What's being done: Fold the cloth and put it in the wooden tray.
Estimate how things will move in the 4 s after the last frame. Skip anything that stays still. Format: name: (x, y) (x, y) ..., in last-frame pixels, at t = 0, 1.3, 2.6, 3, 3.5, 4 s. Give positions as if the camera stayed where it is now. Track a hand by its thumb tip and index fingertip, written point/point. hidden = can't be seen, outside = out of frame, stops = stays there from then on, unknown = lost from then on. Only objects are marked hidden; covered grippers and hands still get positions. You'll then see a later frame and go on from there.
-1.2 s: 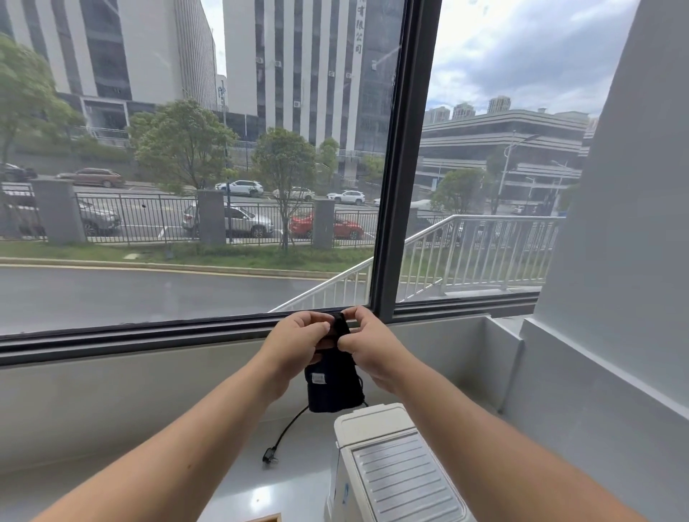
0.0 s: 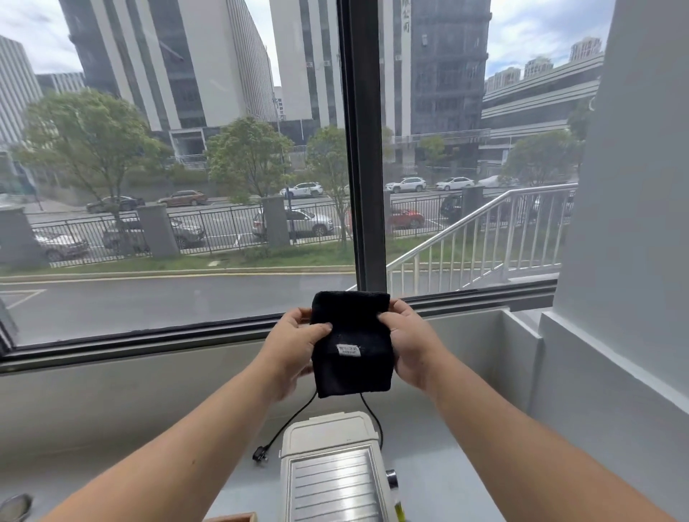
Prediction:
dark cloth with white label: (352, 343) (280, 362) (187, 446) (173, 486) outside outside
left hand: (329, 327)/(325, 316) (251, 340)/(252, 337) (164, 425)/(165, 425) (151, 465)/(153, 462) (153, 513)/(152, 513) outside
right hand: (375, 319)/(368, 306) (298, 347)/(294, 342) (212, 426)/(209, 425) (197, 464)/(194, 463) (197, 512)/(196, 512) outside

